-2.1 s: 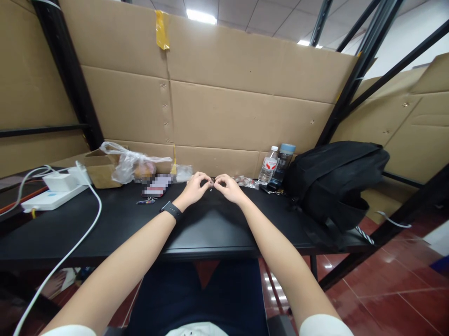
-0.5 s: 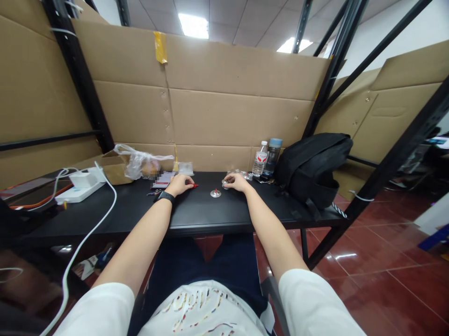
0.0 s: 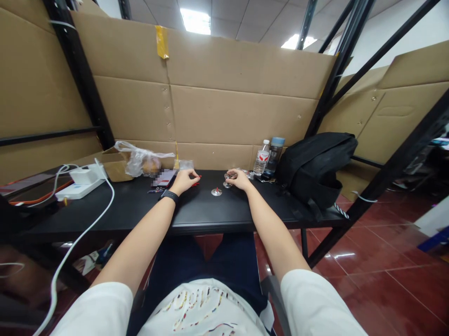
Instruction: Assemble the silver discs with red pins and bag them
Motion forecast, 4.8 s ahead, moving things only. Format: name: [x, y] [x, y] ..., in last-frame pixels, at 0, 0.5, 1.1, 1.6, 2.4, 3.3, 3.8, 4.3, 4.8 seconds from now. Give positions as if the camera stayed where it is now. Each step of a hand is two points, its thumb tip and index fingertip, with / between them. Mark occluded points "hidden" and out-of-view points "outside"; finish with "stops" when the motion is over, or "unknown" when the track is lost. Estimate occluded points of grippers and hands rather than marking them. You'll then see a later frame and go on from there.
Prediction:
silver disc: [228, 176] [214, 177] [210, 192] [211, 178] [212, 180] [211, 179] [211, 181] [214, 184] [215, 192]
small red pin: [199, 177] [209, 177] [208, 192] [208, 178] [210, 180] [210, 179] [211, 179] [213, 184] [216, 188]
left hand: [199, 178]/[197, 179] [211, 179]/[212, 178] [213, 196]/[210, 195] [211, 182]/[207, 180] [210, 183]/[209, 180] [208, 180]/[208, 180] [208, 179]/[208, 180] [209, 182]/[211, 180] [208, 186]/[209, 186]
right hand: [226, 181]/[227, 174] [211, 182]/[212, 174] [210, 199]/[212, 191] [208, 186]/[211, 177] [210, 187]/[213, 179] [209, 187]/[213, 179] [210, 181]/[210, 182] [212, 184]/[212, 186] [216, 194]/[215, 192]

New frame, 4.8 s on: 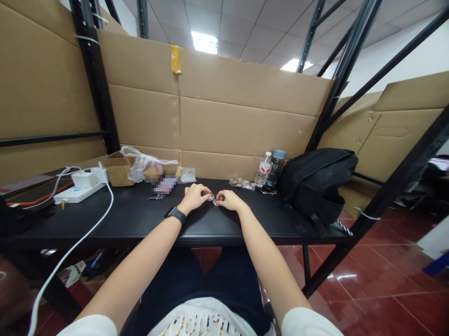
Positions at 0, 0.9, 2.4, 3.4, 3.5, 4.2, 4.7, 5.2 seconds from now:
silver disc with red pin: [211, 197] [211, 194] [209, 203] [210, 201] [210, 199] [233, 180] [234, 180] [225, 193]
silver disc: [216, 202] [214, 194] [212, 203] [212, 200] [213, 199] [235, 179] [236, 180] [226, 193]
small red pin: [217, 198] hidden [214, 202] [213, 200] [213, 199] [235, 178] [236, 179] [230, 188]
small clear plastic bag: hidden hidden hidden hidden hidden [190, 173] [217, 189] [216, 190]
left hand: [210, 195]/[210, 195] [210, 194]/[210, 193] [207, 199]/[208, 200] [209, 202]/[208, 203] [209, 201]/[208, 202] [188, 178]/[188, 181] [210, 198]/[211, 199] [210, 200]/[219, 200]
right hand: [217, 203]/[217, 201] [212, 193]/[211, 187] [213, 209]/[213, 202] [211, 209]/[211, 196] [212, 208]/[210, 196] [233, 184]/[233, 175] [231, 187]/[228, 177] [225, 201]/[224, 196]

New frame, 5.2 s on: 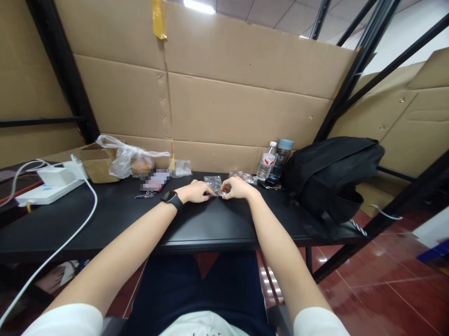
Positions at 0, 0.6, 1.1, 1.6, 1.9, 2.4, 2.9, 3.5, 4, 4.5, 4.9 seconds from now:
silver disc with red pin: [224, 189] [221, 196] [217, 190] [215, 190] [217, 192] [215, 188] [213, 190] [213, 185] hidden hidden hidden
silver disc: [226, 189] [222, 195] [219, 189] [216, 189] [217, 192] [215, 188] [213, 190] [214, 185] hidden hidden hidden
small red pin: [230, 184] [221, 198] [219, 189] hidden hidden hidden hidden [215, 184] hidden hidden hidden
small clear plastic bag: [214, 186] [215, 190] [213, 190] [213, 190] [215, 191] [214, 185] [213, 189] [213, 185] [224, 180] [234, 175] [234, 175]
left hand: [207, 197]/[217, 197] [203, 201]/[214, 202] [205, 204]/[213, 203] [205, 205]/[212, 203] [204, 201]/[213, 193] [208, 185]/[209, 184] [209, 189]/[208, 189] [205, 182]/[207, 183] [198, 178]/[200, 178] [194, 189]/[194, 189] [201, 182]/[201, 182]
right hand: [225, 198]/[223, 193] [221, 204]/[220, 198] [218, 198]/[217, 190] [215, 191]/[216, 182] [218, 186]/[217, 183] [219, 188]/[219, 190] [218, 191]/[215, 187] [217, 184]/[216, 182] unknown

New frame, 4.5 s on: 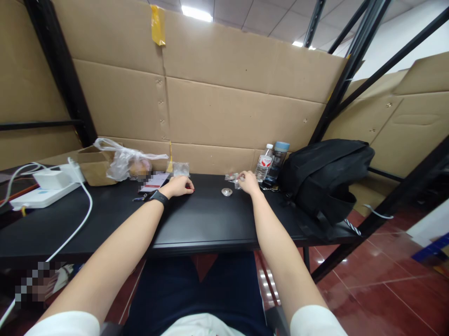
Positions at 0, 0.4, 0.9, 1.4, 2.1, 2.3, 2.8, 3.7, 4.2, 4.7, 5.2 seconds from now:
silver disc: [227, 191] [226, 191] [221, 180] [212, 178] [214, 179] [212, 184] [215, 196] stops
small red pin: hidden hidden [205, 181] [210, 177] [213, 178] [214, 183] [217, 193] stops
silver disc: hidden hidden hidden hidden hidden hidden hidden [225, 185] [213, 177] stops
small red pin: hidden hidden hidden hidden hidden hidden hidden [195, 179] [210, 176] stops
left hand: [192, 191]/[192, 190] [199, 183]/[200, 184] [206, 182]/[206, 182] [210, 178]/[209, 179] [211, 180]/[211, 180] [210, 177]/[212, 178] [193, 180]/[196, 180] [194, 181]/[193, 182] [209, 179]/[210, 179] stops
right hand: [240, 183]/[240, 178] [228, 197]/[224, 188] [222, 188]/[222, 177] [209, 186]/[213, 176] [213, 181]/[214, 183] [215, 183]/[215, 187] [218, 190]/[218, 193] [226, 191]/[224, 183] [211, 184]/[213, 175] stops

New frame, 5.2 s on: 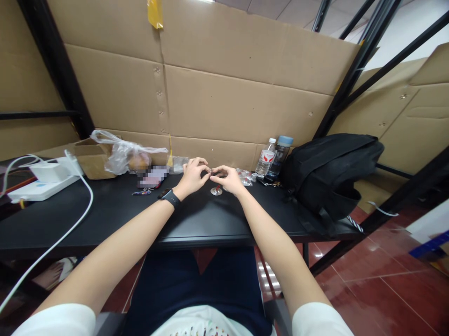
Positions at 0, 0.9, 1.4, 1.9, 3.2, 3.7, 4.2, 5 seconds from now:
silver disc: [213, 173] [215, 170] [215, 170] [215, 171] [216, 169] [214, 170] [213, 173] [217, 184]
small red pin: [211, 173] [213, 169] hidden hidden [215, 169] [213, 171] [212, 173] [215, 183]
left hand: [209, 174]/[209, 174] [213, 170]/[213, 171] [213, 170]/[213, 171] [213, 171]/[214, 172] [213, 169]/[214, 171] [213, 172]/[214, 173] [211, 172]/[212, 173] [213, 188]/[212, 186]
right hand: [211, 179]/[213, 173] [219, 175]/[219, 165] [218, 176]/[219, 168] [217, 176]/[219, 169] [218, 176]/[220, 168] [216, 179]/[218, 170] [216, 175]/[216, 174] [218, 179]/[217, 181]

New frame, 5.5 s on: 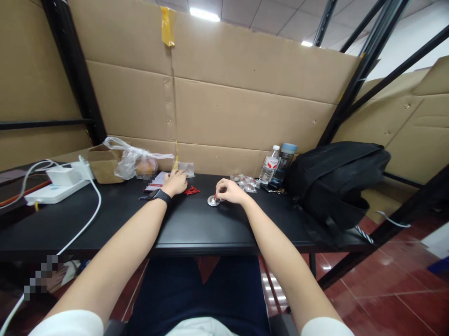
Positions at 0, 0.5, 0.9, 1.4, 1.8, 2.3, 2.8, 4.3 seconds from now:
silver disc: [213, 201] [214, 203] [214, 203] [216, 204] [217, 189] [216, 183] [229, 178] [222, 190]
silver disc: [217, 197] [218, 199] [219, 198] [222, 198] [219, 188] [218, 181] [231, 178] [223, 189]
small clear plastic bag: [186, 170] [186, 169] [200, 173] [220, 186] [217, 184] [216, 184] [218, 183] [214, 188]
left hand: [187, 182]/[191, 178] [185, 182]/[190, 177] [199, 181]/[209, 175] [217, 201]/[216, 203] [212, 184]/[212, 188] [215, 180]/[215, 182] [215, 192]/[216, 192] [198, 199]/[214, 202]
right hand: [218, 196]/[217, 197] [218, 198]/[216, 193] [222, 199]/[219, 197] [226, 197]/[224, 198] [223, 189]/[222, 191] [218, 180]/[220, 178] [230, 175]/[229, 171] [221, 200]/[221, 191]

